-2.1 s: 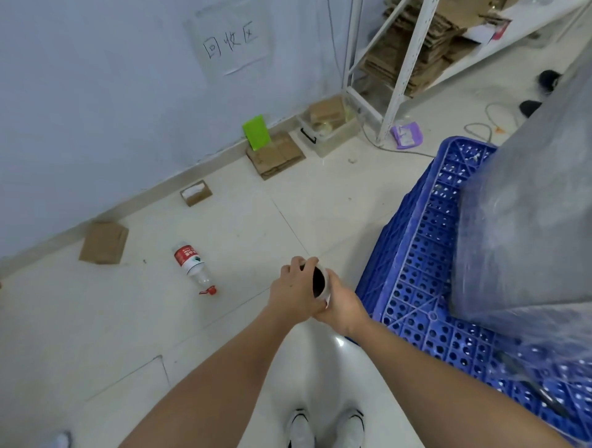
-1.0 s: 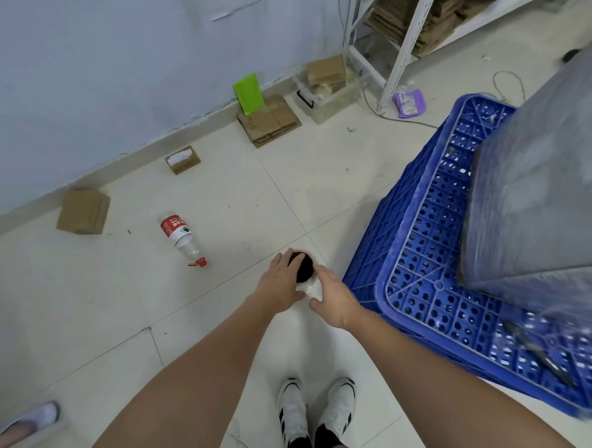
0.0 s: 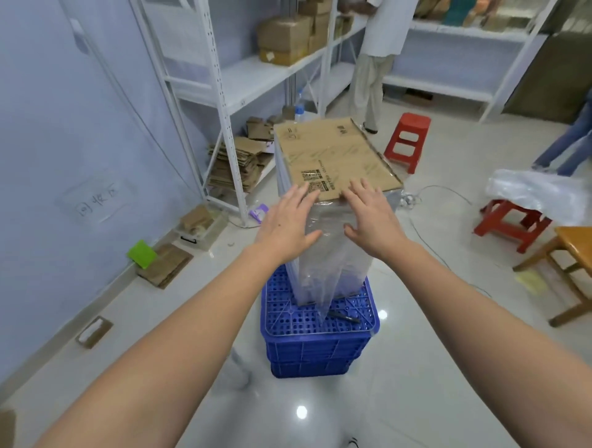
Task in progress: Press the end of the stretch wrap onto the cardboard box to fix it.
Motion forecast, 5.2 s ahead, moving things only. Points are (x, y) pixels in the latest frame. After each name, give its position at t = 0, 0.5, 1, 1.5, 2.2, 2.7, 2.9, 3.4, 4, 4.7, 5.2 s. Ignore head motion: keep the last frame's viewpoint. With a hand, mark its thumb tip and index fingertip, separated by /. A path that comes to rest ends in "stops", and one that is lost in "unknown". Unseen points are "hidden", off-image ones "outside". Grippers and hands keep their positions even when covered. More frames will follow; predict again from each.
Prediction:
left hand: (322, 230)/(315, 187) (303, 247)/(288, 229) (316, 269)/(300, 274) (298, 272)/(296, 278) (327, 277)/(320, 279) (322, 266)/(315, 274) (326, 264)/(318, 271) (321, 274)/(317, 268) (330, 289)/(321, 275) (337, 287)/(331, 283) (303, 254)/(303, 258)
right hand: (346, 227)/(345, 186) (348, 228)/(348, 188) (347, 226)/(349, 187) (348, 225)/(349, 187) (353, 226)/(349, 188) (356, 229)/(350, 188) (357, 228)/(350, 189) (356, 228)/(349, 189) (358, 229)/(353, 195) (339, 284)/(338, 291) (357, 237)/(356, 228)

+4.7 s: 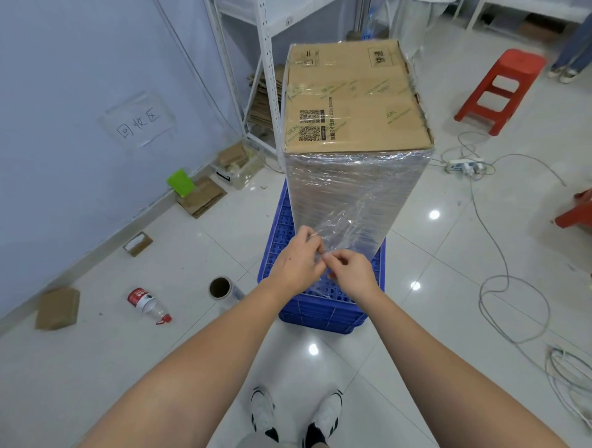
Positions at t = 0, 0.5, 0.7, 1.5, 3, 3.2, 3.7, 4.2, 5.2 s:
loose end of clear stretch wrap: (331, 240) (319, 240) (310, 234) (305, 228) (313, 219) (313, 219) (310, 219) (305, 223) (312, 246)
left hand: (325, 257)/(319, 252) (283, 214)/(282, 219) (268, 203)/(270, 205) (269, 203)/(278, 207) (293, 214)/(304, 215) (293, 212)/(307, 211) (291, 226)/(295, 213) (289, 216)/(291, 203) (298, 240)/(303, 231)
right hand: (326, 255)/(324, 262) (348, 205)/(349, 194) (354, 191)/(353, 147) (344, 205)/(345, 146) (330, 174)/(344, 150) (331, 174)/(345, 150) (329, 174)/(345, 149) (336, 183)/(344, 153) (329, 236)/(318, 227)

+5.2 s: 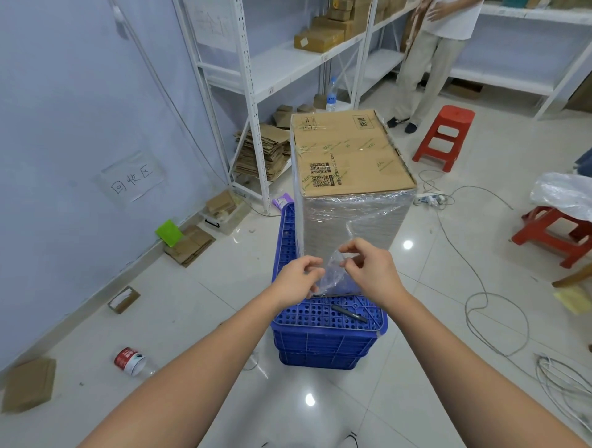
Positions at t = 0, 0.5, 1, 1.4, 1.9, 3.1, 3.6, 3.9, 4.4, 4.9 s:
loose end of clear stretch wrap: (335, 272) (337, 275) (324, 272) (313, 270) (309, 275) (308, 272) (306, 272) (303, 272) (305, 273) (311, 274)
left hand: (321, 268)/(322, 261) (329, 270)/(321, 272) (303, 270)/(304, 279) (293, 265)/(296, 272) (295, 264)/(303, 271) (301, 270)/(302, 269) (294, 268)/(298, 268) (295, 268)/(298, 269) (294, 268)/(296, 269) (306, 264)/(302, 246)
right hand: (349, 261)/(341, 255) (351, 261)/(342, 253) (335, 254)/(333, 227) (320, 271)/(318, 261) (306, 276)/(309, 271) (311, 263)/(313, 264) (308, 269)/(310, 261) (306, 266)/(307, 267) (310, 266)/(316, 267) (306, 255)/(310, 256)

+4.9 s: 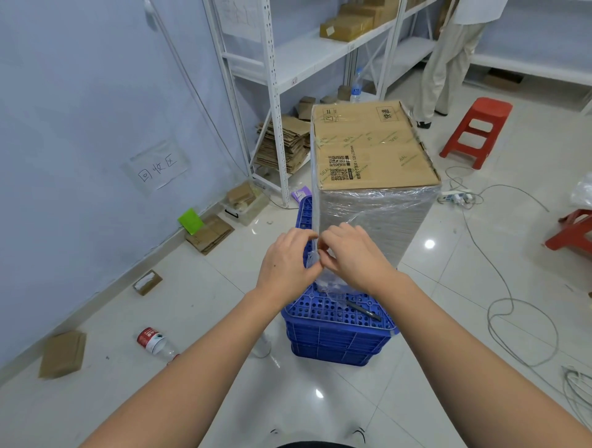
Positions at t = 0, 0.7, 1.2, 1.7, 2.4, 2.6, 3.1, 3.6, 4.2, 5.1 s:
loose end of clear stretch wrap: (324, 268) (329, 256) (336, 256) (332, 256) (334, 254) (336, 255) (334, 257) (328, 249) (320, 244) (318, 224)
left hand: (320, 258)/(316, 240) (315, 241)/(313, 240) (315, 232)/(315, 234) (300, 219)/(306, 226) (308, 217)/(321, 216) (324, 223)/(320, 216) (319, 228)/(317, 220) (296, 211)/(297, 210) (279, 201)/(287, 195) (312, 175)/(314, 175)
right hand: (320, 249)/(325, 250) (326, 234)/(325, 232) (352, 235)/(357, 175) (333, 211)/(353, 183) (323, 218)/(355, 183) (331, 226)/(354, 181) (332, 227)/(353, 183) (336, 231)/(355, 181) (343, 207)/(355, 183) (338, 199)/(358, 185)

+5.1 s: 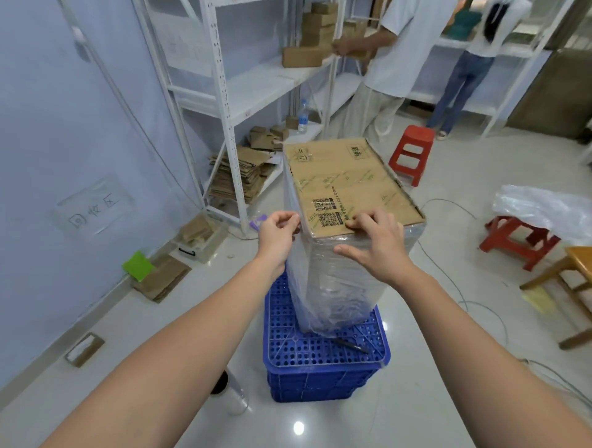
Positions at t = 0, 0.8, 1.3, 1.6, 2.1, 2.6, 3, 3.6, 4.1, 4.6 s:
loose end of clear stretch wrap: (305, 268) (294, 271) (311, 303) (311, 311) (310, 315) (310, 308) (305, 308) (313, 314) (313, 314) (316, 310)
left hand: (295, 218)/(297, 217) (291, 226)/(285, 229) (311, 334)/(298, 324) (306, 329)/(306, 338) (302, 339)/(299, 340) (313, 328)/(309, 332) (298, 330)/(297, 330) (325, 345)/(310, 333) (307, 346)/(309, 343) (297, 334)/(297, 336)
right hand: (333, 246)/(348, 227) (300, 226)/(312, 216) (301, 224)/(310, 221) (301, 224)/(310, 221) (300, 225)/(309, 220) (300, 225)/(310, 220) (300, 224)/(311, 220) (301, 223)/(310, 219) stops

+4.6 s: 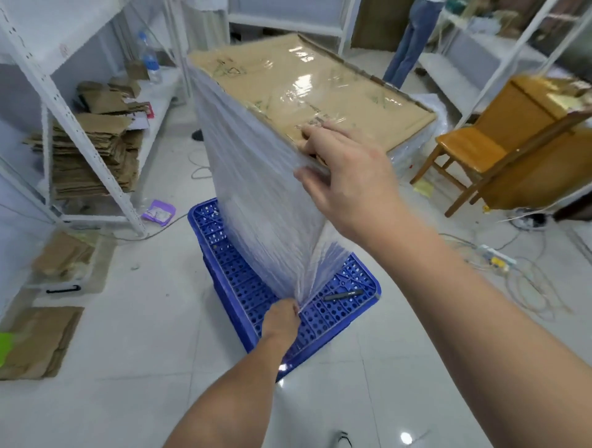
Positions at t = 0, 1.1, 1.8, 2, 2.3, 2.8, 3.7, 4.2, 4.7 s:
loose end of clear stretch wrap: (303, 279) (288, 265) (286, 248) (289, 239) (288, 228) (278, 217) (295, 259) (289, 272) (294, 278)
left hand: (292, 315)/(294, 317) (292, 257)/(291, 256) (301, 247)/(292, 235) (292, 237)/(282, 228) (290, 216)/(289, 217) (270, 202)/(264, 200) (289, 305)/(287, 300) (272, 286)/(269, 289) (285, 307)/(272, 301)
right hand: (299, 168)/(307, 151) (280, 180)/(309, 146) (289, 199)/(310, 147) (281, 207)/(308, 144) (282, 200)/(306, 144) (291, 204)/(307, 144) (297, 189)/(309, 145) (300, 187)/(312, 143) (300, 185)/(313, 144)

